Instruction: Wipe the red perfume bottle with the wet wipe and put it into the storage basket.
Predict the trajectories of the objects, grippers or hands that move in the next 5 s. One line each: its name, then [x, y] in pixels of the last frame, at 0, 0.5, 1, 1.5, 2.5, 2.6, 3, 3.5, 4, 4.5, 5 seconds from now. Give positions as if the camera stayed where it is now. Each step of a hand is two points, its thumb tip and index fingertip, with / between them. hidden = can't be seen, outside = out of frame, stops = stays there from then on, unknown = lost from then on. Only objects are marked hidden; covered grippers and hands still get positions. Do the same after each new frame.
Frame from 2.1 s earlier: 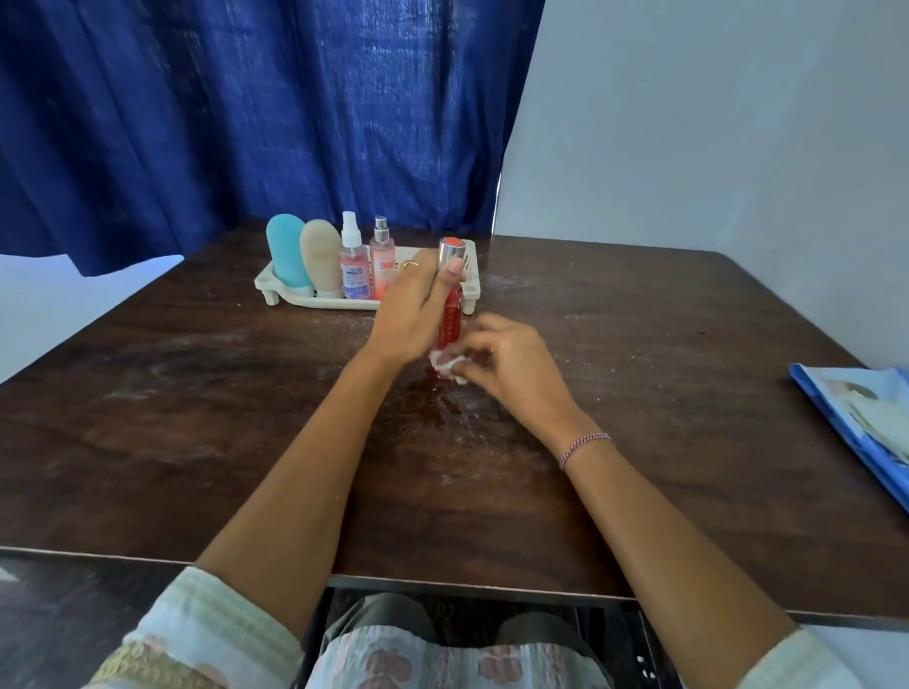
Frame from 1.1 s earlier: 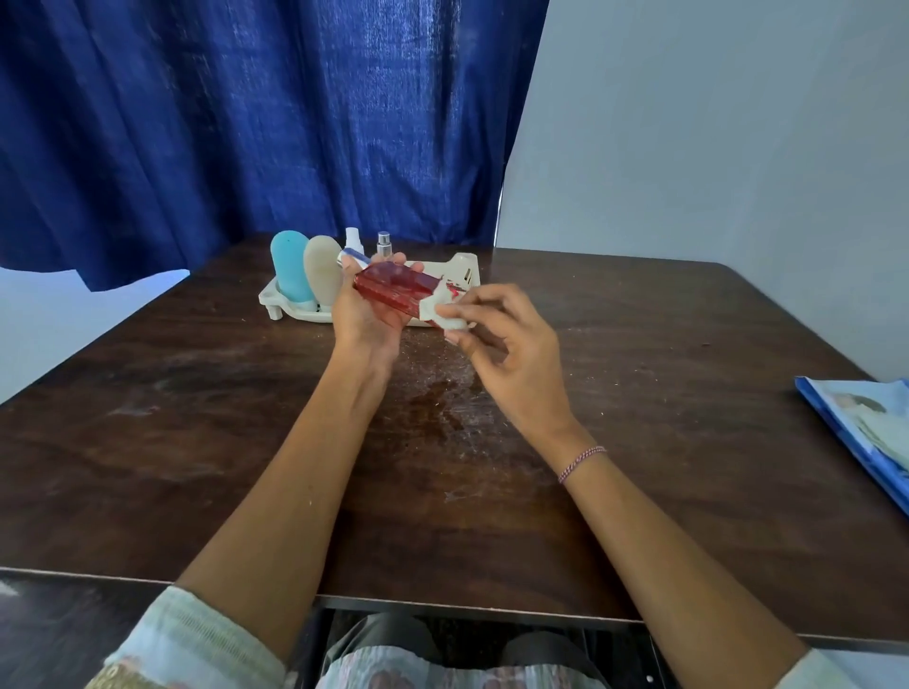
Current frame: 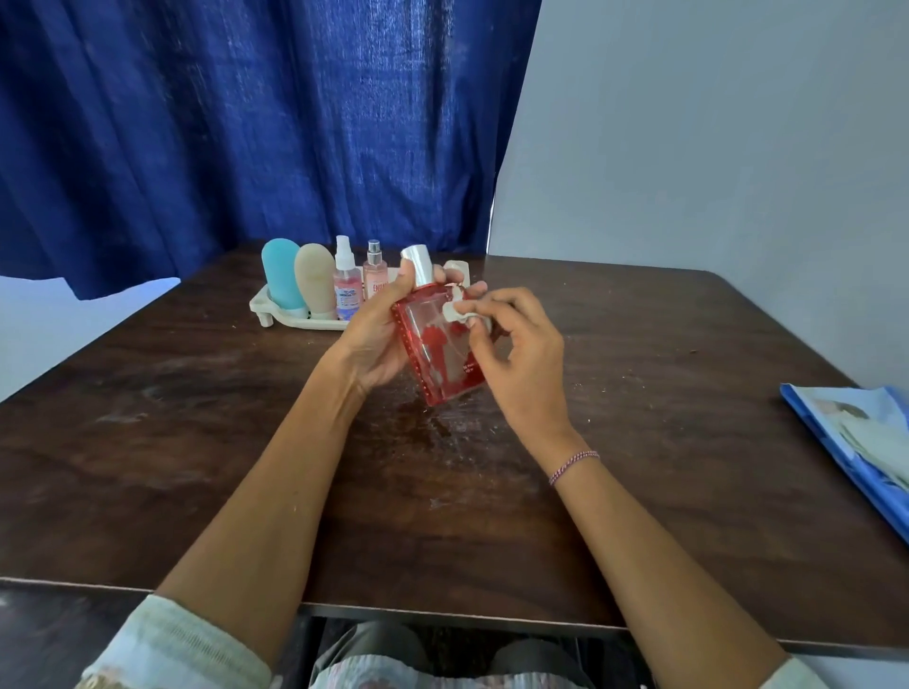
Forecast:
red perfume bottle: [438, 341] [454, 360] [446, 358] [450, 353] [413, 303] [418, 301] [414, 296] [489, 274] [473, 327] [489, 323] [478, 345]
white wet wipe: [459, 310] [462, 310] [453, 309] [475, 301] [483, 317] [486, 321] [444, 323] [479, 286] [473, 303] [538, 306] [520, 301]
left hand: [421, 261]/[455, 279] [457, 281]/[485, 289] [456, 279]/[483, 284] [442, 273]/[476, 278] [340, 274]/[417, 274] [346, 271]/[431, 269] [367, 245]/[442, 271] [491, 305]/[485, 290] [509, 342]/[479, 289] [517, 352]/[497, 294] [486, 301]/[486, 288]
right hand: [473, 317]/[465, 300] [486, 312]/[473, 301] [470, 324]/[451, 310] [493, 306]/[481, 285] [448, 332]/[477, 300] [451, 332]/[479, 306] [436, 330]/[437, 308] [505, 311]/[493, 278] [502, 313]/[486, 294] [554, 281]/[523, 287] [505, 299]/[530, 277]

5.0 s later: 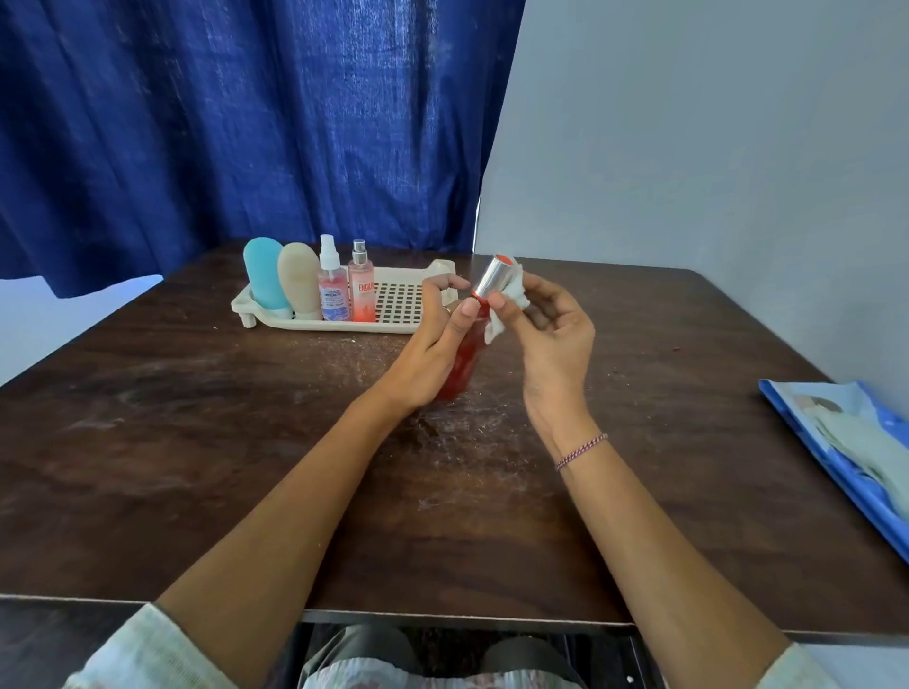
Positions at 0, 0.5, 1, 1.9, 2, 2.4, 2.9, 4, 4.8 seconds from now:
red perfume bottle: [466, 345] [491, 361] [472, 359] [463, 359] [466, 360] [466, 360] [466, 360] [424, 283] [413, 275]
white wet wipe: [507, 300] [522, 294] [496, 301] [480, 362] [475, 365] [449, 397] [457, 431] stops
left hand: [474, 300]/[473, 287] [501, 327]/[497, 314] [459, 314]/[470, 308] [444, 304]/[448, 280] [410, 295]/[412, 286] [431, 367]/[432, 365] [436, 406]/[436, 415] [393, 300]/[380, 288] [393, 302]/[375, 280]
right hand: [493, 298]/[516, 276] [535, 271]/[507, 279] [501, 287]/[495, 282] [470, 337]/[488, 319] [469, 346]/[486, 326] [447, 388]/[456, 365] [454, 409]/[454, 391] [432, 303]/[455, 288] [418, 292]/[442, 274]

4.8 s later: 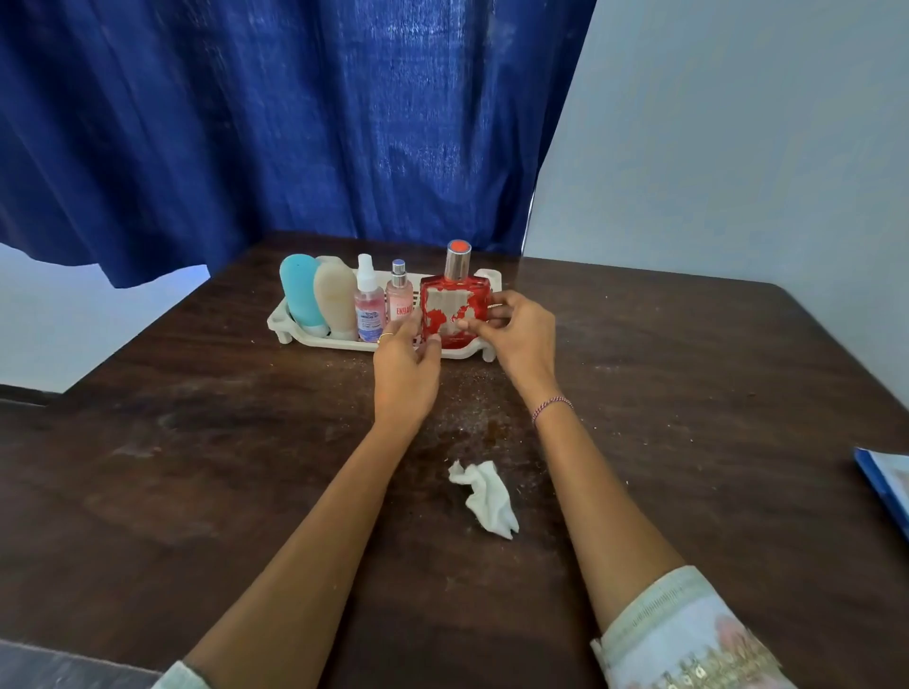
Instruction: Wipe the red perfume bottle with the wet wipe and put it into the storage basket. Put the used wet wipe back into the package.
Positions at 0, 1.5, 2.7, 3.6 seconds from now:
white wet wipe: [487, 497] [487, 497] [521, 504] outside
left hand: [431, 331]/[414, 303] [424, 340]/[414, 319] [519, 463]/[514, 452] outside/[904, 579]
right hand: [460, 318]/[487, 296] [474, 326]/[496, 308] [533, 477]/[526, 448] outside

